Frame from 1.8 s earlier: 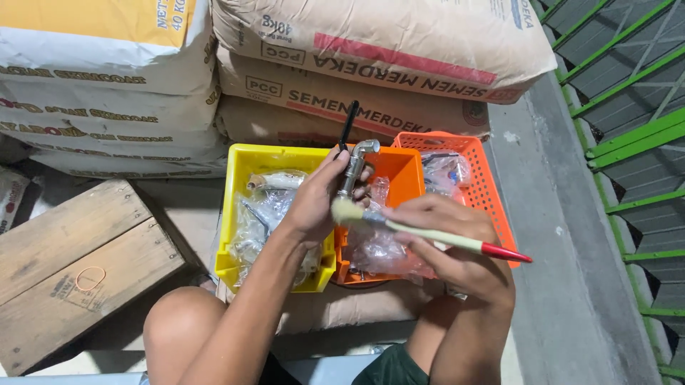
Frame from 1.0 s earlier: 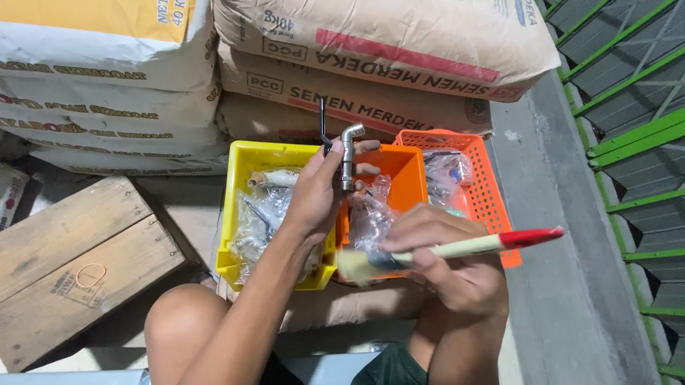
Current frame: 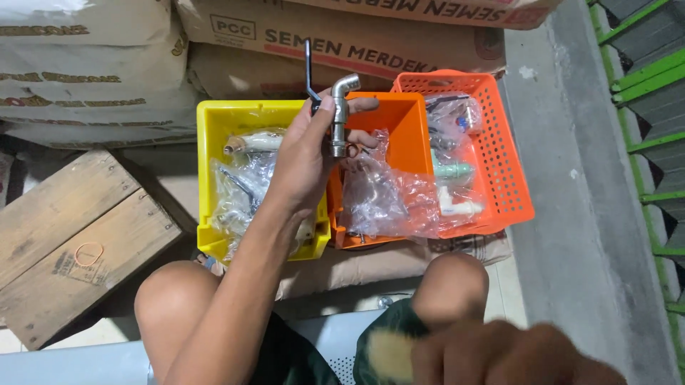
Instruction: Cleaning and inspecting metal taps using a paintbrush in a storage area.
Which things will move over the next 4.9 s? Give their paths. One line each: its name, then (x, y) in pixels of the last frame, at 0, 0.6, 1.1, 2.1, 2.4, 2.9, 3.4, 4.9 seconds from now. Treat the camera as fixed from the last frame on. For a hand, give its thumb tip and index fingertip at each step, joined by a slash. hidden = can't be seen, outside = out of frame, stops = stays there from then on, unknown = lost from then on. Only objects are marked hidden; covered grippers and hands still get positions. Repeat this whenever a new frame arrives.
metal tap with black lever: (338, 109) (346, 119) (356, 128) (362, 138) (361, 139) (366, 134) (358, 126) (420, 128)
paintbrush with red-tipped cream handle: (405, 356) (468, 168) (493, 173) (477, 165) (467, 173) (519, 171) (503, 132) (405, 138)
left hand: (326, 99)/(348, 89) (349, 112)/(357, 105) (361, 147)/(369, 121) (347, 119)/(376, 138) (344, 119)/(374, 139) (362, 134)/(379, 113) (357, 120)/(369, 105) outside
right hand: (574, 371)/(519, 377) (418, 157)/(420, 111) (444, 156)/(456, 118) (454, 154)/(463, 101) (445, 153)/(447, 123) (510, 164)/(493, 119) (487, 115)/(437, 125) (434, 110)/(383, 114)

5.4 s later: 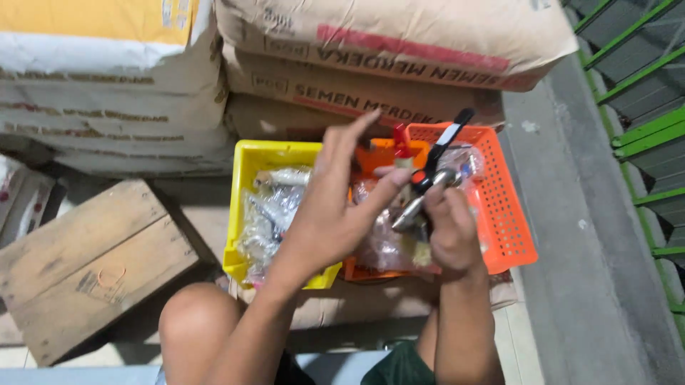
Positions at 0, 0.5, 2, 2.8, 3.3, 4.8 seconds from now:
metal tap with black lever: (426, 192) (451, 168) (404, 174) (399, 191) (400, 181) (403, 170)
paintbrush with red-tipped cream handle: (408, 187) (347, 155) (280, 153) (315, 173) (277, 153) (274, 157)
left hand: (407, 173)/(377, 113) (318, 126)/(331, 119) (297, 148)/(302, 138) (331, 181)/(334, 171) (296, 151)/(299, 143) (290, 151)/(293, 139)
right hand: (435, 190)/(417, 196) (454, 176)/(430, 196) (405, 192)/(415, 154) (389, 201)/(393, 166) (404, 199)/(413, 178) (426, 178)/(410, 176)

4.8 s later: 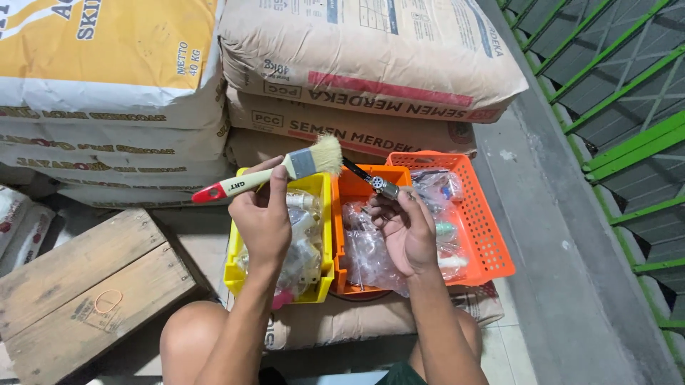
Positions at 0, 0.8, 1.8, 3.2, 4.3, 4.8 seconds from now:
metal tap with black lever: (382, 187) (372, 199) (368, 194) (371, 194) hidden (367, 209)
paintbrush with red-tipped cream handle: (270, 175) (303, 186) (281, 180) (282, 175) (319, 198) (291, 180)
left hand: (283, 170)/(285, 160) (324, 188)/(324, 180) (305, 177)/(303, 169) (296, 176)/(299, 170) (332, 201)/(332, 189) (303, 179)/(306, 170)
right hand: (402, 194)/(389, 192) (373, 208)/(375, 204) (365, 205)/(369, 188) (372, 206)/(369, 196) (367, 226)/(363, 216) (362, 218)/(364, 210)

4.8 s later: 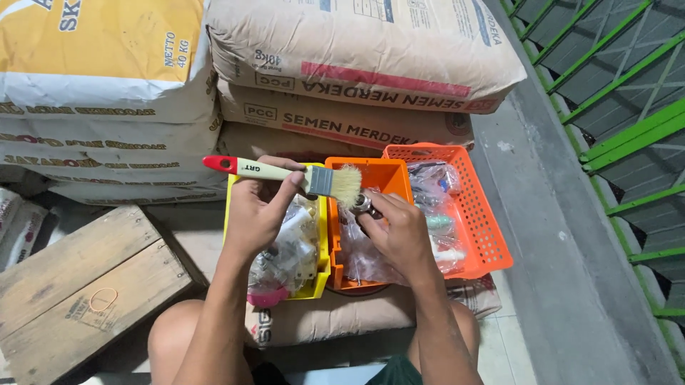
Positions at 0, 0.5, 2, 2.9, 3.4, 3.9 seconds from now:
metal tap with black lever: (364, 204) (373, 162) (403, 202) (397, 187) (398, 189) (399, 183)
paintbrush with red-tipped cream handle: (285, 175) (281, 123) (298, 165) (293, 159) (293, 161) (287, 160)
left hand: (297, 174)/(300, 165) (290, 124)/(306, 118) (338, 163)/(338, 146) (326, 156)/(333, 154) (324, 166)/(326, 163) (327, 162)/(327, 153)
right hand: (359, 213)/(361, 205) (370, 174)/(364, 147) (384, 208)/(394, 190) (392, 186)/(402, 169) (387, 193)/(392, 173) (395, 187)/(398, 169)

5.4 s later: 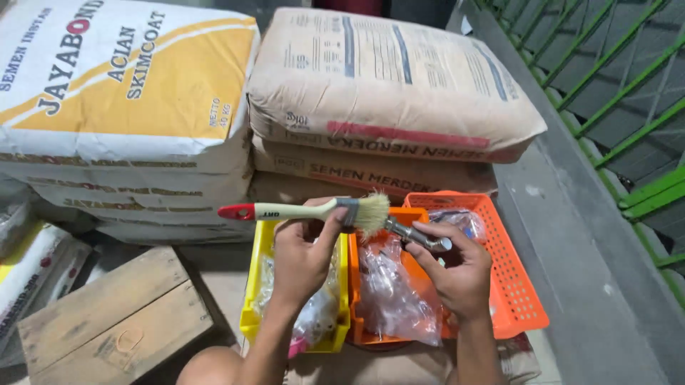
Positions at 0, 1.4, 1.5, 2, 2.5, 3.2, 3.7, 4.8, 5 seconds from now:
metal tap with black lever: (415, 235) (418, 235) (424, 228) (425, 229) (421, 232) (435, 219) (413, 236) (425, 243) (419, 237)
paintbrush with red-tipped cream handle: (305, 212) (317, 205) (317, 209) (317, 208) (311, 206) (326, 212) (302, 207) (339, 219) (319, 207)
left hand: (343, 215)/(345, 207) (348, 210)/(357, 213) (352, 206)/(362, 208) (351, 207)/(359, 204) (338, 212)/(343, 210) (365, 215)/(370, 210) (343, 206)/(347, 202) (377, 223)/(370, 244) (350, 211)/(354, 212)
right hand: (409, 247)/(418, 226) (415, 243)/(425, 224) (419, 235)/(428, 217) (412, 237)/(422, 219) (410, 240)/(420, 220) (437, 231)/(439, 208) (411, 237)/(414, 224) (417, 238)/(414, 231) (416, 240)/(416, 227)

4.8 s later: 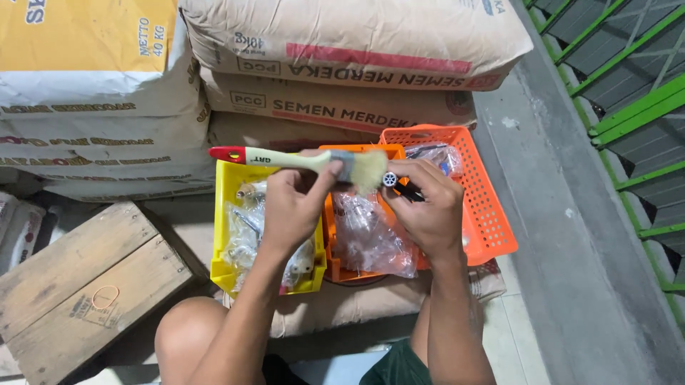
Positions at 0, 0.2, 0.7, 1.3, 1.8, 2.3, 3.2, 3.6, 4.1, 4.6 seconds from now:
metal tap with black lever: (394, 182) (388, 176) (390, 180) (376, 179) (424, 151) (402, 155) (385, 164) (383, 164) (376, 178) (388, 169)
paintbrush with red-tipped cream handle: (298, 161) (273, 149) (287, 152) (280, 149) (267, 148) (279, 163) (252, 160) (237, 152) (259, 154) (267, 163)
left hand: (340, 163)/(335, 187) (309, 151)/(315, 152) (325, 160)/(326, 170) (314, 159)/(314, 164) (301, 145)/(306, 156) (328, 157)/(326, 140) (305, 151)/(302, 131) (283, 141)/(284, 127) (316, 152)/(314, 135) (318, 155)/(316, 131)
right hand: (386, 178)/(382, 170) (385, 179)/(384, 165) (383, 180)/(380, 167) (376, 183)/(374, 171) (439, 160)/(430, 145) (415, 158)/(413, 164) (399, 161)/(397, 172) (396, 163)/(396, 168) (384, 165)/(385, 169) (393, 175)/(401, 167)

